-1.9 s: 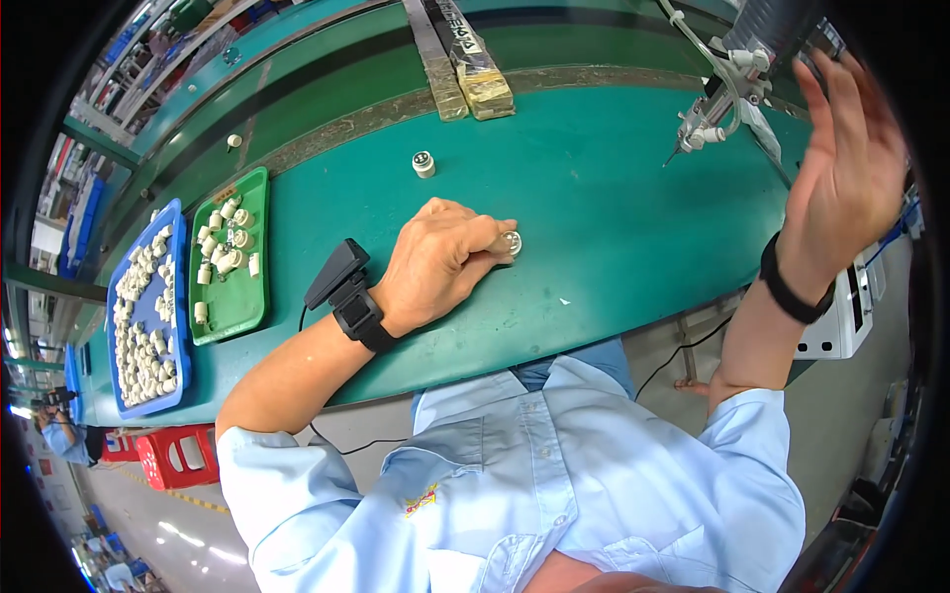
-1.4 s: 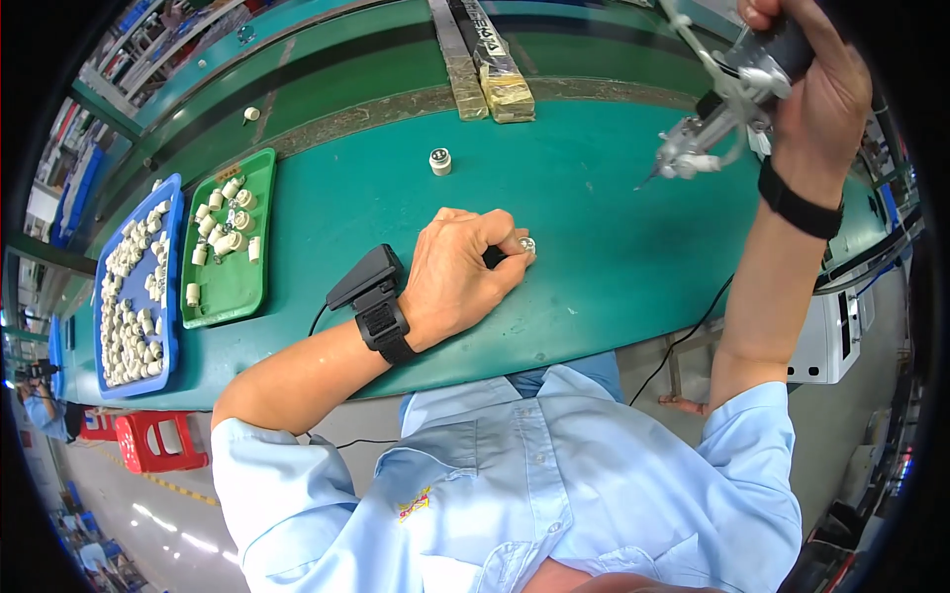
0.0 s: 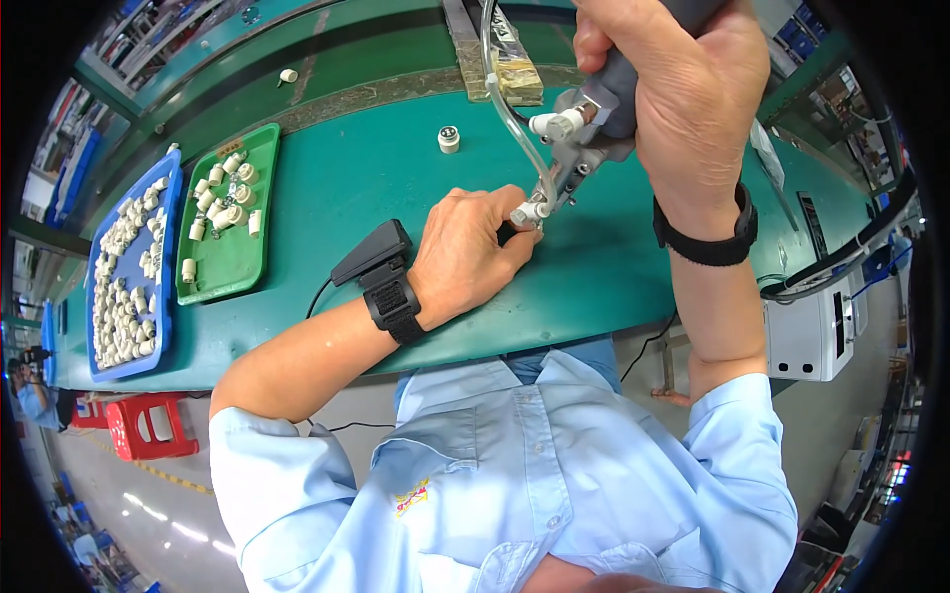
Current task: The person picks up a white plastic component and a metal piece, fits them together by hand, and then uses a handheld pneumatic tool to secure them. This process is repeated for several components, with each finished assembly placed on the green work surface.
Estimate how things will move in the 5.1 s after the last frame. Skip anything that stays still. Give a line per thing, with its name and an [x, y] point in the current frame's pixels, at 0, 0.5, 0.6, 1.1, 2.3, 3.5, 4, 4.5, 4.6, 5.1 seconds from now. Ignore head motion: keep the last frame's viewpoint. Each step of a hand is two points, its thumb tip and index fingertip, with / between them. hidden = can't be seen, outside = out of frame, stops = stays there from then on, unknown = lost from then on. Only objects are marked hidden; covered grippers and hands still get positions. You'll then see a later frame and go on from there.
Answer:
grey pneumatic screwdriver: [620, 82] [687, 70] [650, 75] [618, 85] [797, 62] [796, 100] stops
white plastic socket component: [525, 219] [534, 228] [528, 227] [529, 225] hidden [464, 123] stops
white plastic socket component: [288, 76] [288, 76] [288, 76] [288, 76] [288, 76] [434, 38] [579, 214] [563, 223] [563, 224] [585, 250]
left hand: [528, 238]/[510, 236] [528, 240]/[515, 196] [529, 242]/[515, 196] [530, 243]/[516, 196] [484, 156]/[491, 132] [404, 58]/[406, 39] [537, 246]/[547, 190] [538, 255]/[547, 214] [534, 255]/[544, 218] [558, 275]/[555, 248]

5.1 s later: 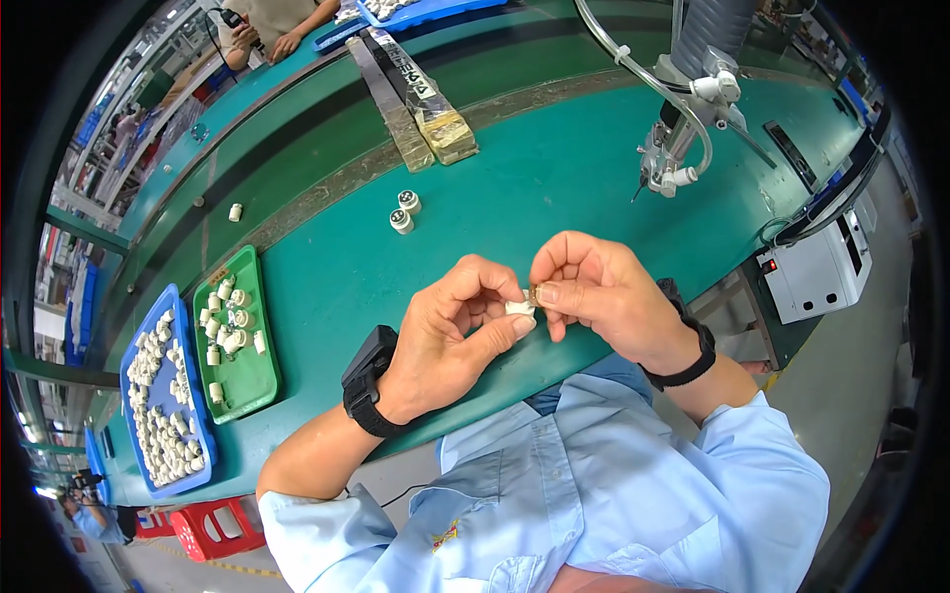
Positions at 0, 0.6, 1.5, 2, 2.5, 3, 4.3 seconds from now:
grey pneumatic screwdriver: [708, 52] [708, 52] [708, 52] [708, 52] [702, 27] [594, 95] [523, 117]
white plastic socket component: [520, 308] [522, 313] [523, 320] [519, 295] [488, 289] stops
left hand: [525, 321]/[515, 298] [531, 329]/[519, 305] [535, 336]/[517, 303] [521, 319]/[518, 305] [490, 300]/[482, 300] [494, 298]/[480, 304] [492, 297]/[479, 291]
right hand: [542, 289]/[531, 280] [550, 312]/[541, 299] [555, 316]/[545, 310] [582, 295]/[580, 262] unknown

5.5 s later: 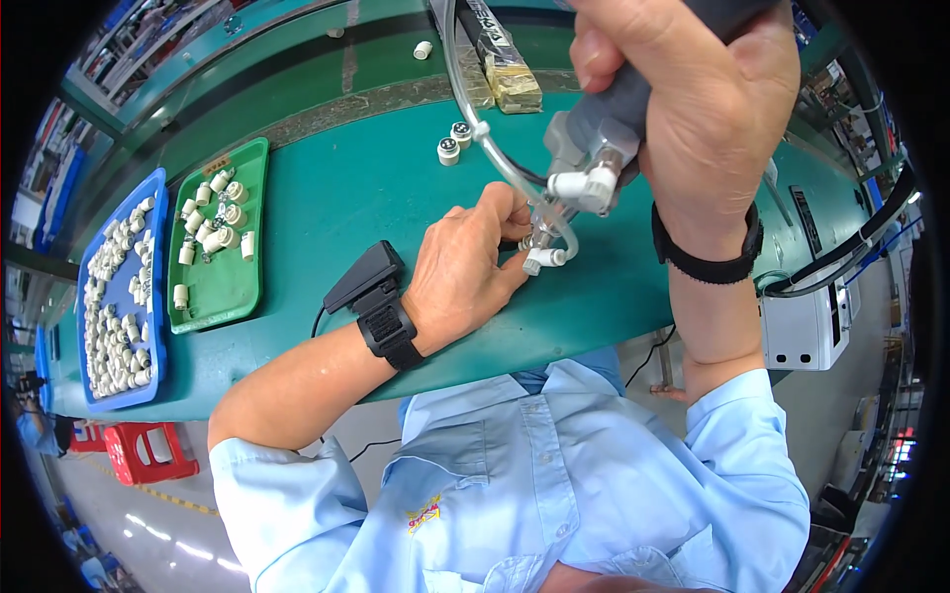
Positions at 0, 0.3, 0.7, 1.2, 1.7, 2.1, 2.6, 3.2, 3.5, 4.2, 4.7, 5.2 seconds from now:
grey pneumatic screwdriver: [620, 111] [601, 104] [794, 72] [813, 100] [811, 98] [805, 99] [803, 96] [780, 95] stops
white plastic socket component: [530, 246] [527, 234] [523, 219] [487, 167] stops
white plastic socket component: [423, 50] [423, 50] [423, 50] [424, 36] [425, 32] [407, 37] [382, 45] [446, 70] [573, 144] [773, 210] [763, 215] [734, 226]
left hand: [518, 262]/[510, 220] [518, 257]/[513, 225] [508, 224]/[521, 205] [433, 57]/[434, 38] [418, 49]/[415, 38] [392, 37]/[395, 26] [369, 64]/[366, 55] [251, 159]/[242, 137] [468, 167]/[472, 130] [568, 258]/[576, 205] [572, 261]/[577, 227] [577, 274]/[577, 247]

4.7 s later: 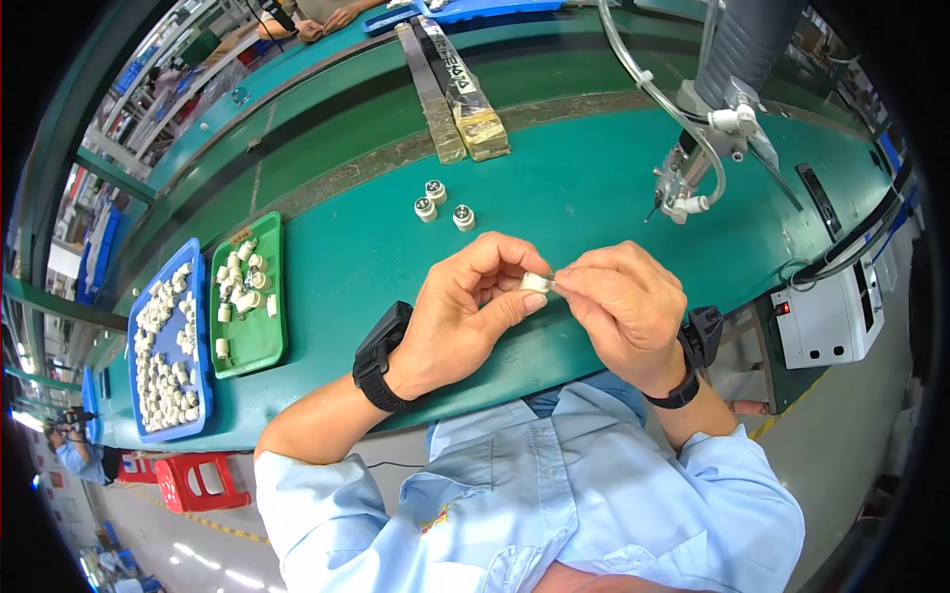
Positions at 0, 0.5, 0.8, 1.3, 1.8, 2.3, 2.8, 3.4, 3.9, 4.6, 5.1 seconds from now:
grey pneumatic screwdriver: [732, 74] [732, 74] [732, 74] [732, 74] [732, 74] [732, 74] [732, 74] [622, 108] [569, 155] [562, 157] [647, 96]
white plastic socket component: [534, 283] [541, 298] [542, 303] [545, 308] [545, 315] [546, 310] [522, 294] [527, 292] stops
left hand: [539, 302]/[539, 268] [546, 314]/[542, 288] [546, 316]/[541, 292] [552, 322]/[544, 294] [551, 331]/[543, 297] [544, 321]/[543, 307] [519, 315]/[512, 306] [524, 305]/[510, 305] [517, 306]/[509, 307] [512, 307]/[505, 302] [526, 302]/[508, 278]
right hand: [569, 285]/[567, 278] [568, 305]/[561, 291] [565, 303]/[560, 291] [569, 309]/[562, 300] [573, 314]/[565, 307] [568, 313]/[568, 284] unknown

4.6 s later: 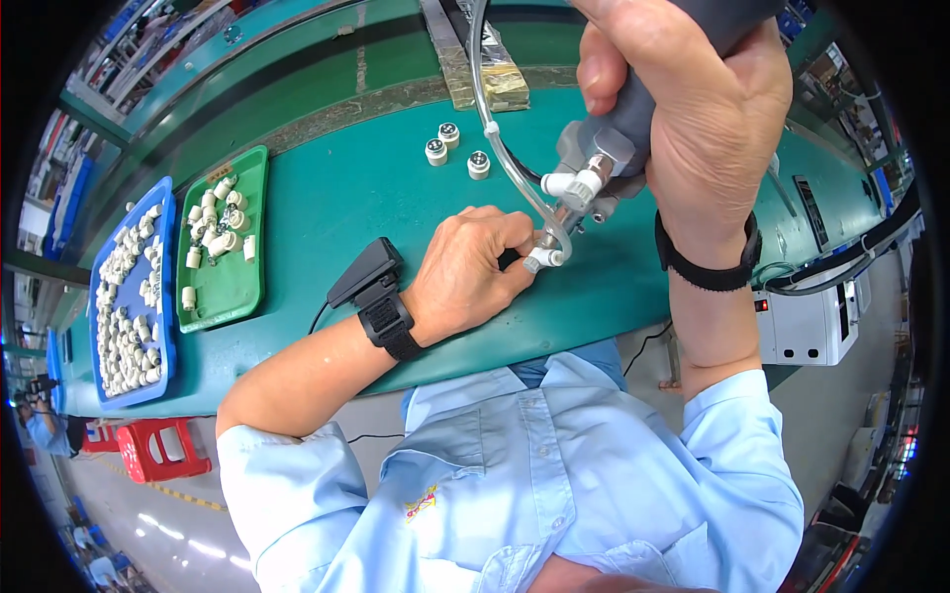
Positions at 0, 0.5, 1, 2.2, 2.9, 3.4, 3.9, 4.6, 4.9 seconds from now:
grey pneumatic screwdriver: [635, 111] [740, 82] [647, 116] [769, 73] [807, 92] [803, 71] [794, 72] stops
white plastic socket component: [537, 242] [540, 249] [539, 250] [543, 247] [450, 162] stops
white plastic socket component: hidden hidden hidden hidden hidden hidden [472, 177] [515, 220] [527, 228]
left hand: [523, 265]/[518, 258] [539, 261]/[526, 233] [538, 263]/[527, 225] [531, 263]/[536, 232] [313, 139]/[316, 122] [243, 171]/[241, 158] [477, 199]/[473, 163] [521, 237]/[522, 202] [535, 246]/[528, 217]

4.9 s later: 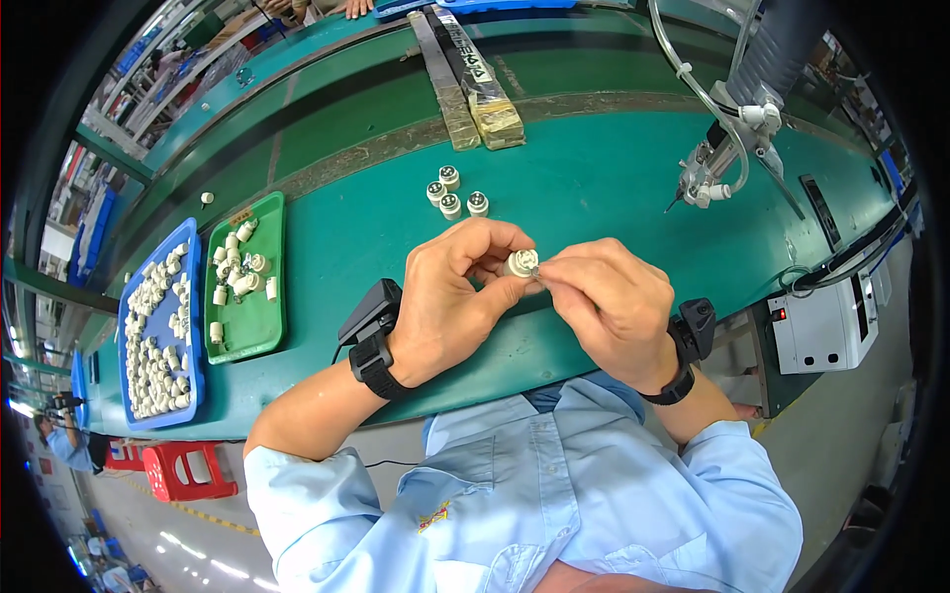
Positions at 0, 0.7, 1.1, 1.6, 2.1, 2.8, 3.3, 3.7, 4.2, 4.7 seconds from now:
grey pneumatic screwdriver: [762, 77] [762, 77] [762, 77] [762, 77] [762, 77] [762, 77] [750, 74] [713, 97] [643, 144] [620, 155]
white plastic socket component: [521, 265] [539, 287] [549, 297] [550, 299] [552, 307] [558, 294] [542, 293] stops
left hand: [531, 280]/[522, 254] [551, 309]/[539, 283] [562, 318]/[548, 288] [564, 321]/[548, 285] [560, 330]/[551, 286] [556, 311]/[547, 297] [537, 311]/[532, 302] [537, 308]/[535, 301] stops
right hand: [560, 279]/[553, 264] [576, 293]/[568, 277] [572, 298]/[569, 285] [574, 302]/[568, 291] [577, 311]/[568, 300] [571, 298]/[580, 273] unknown

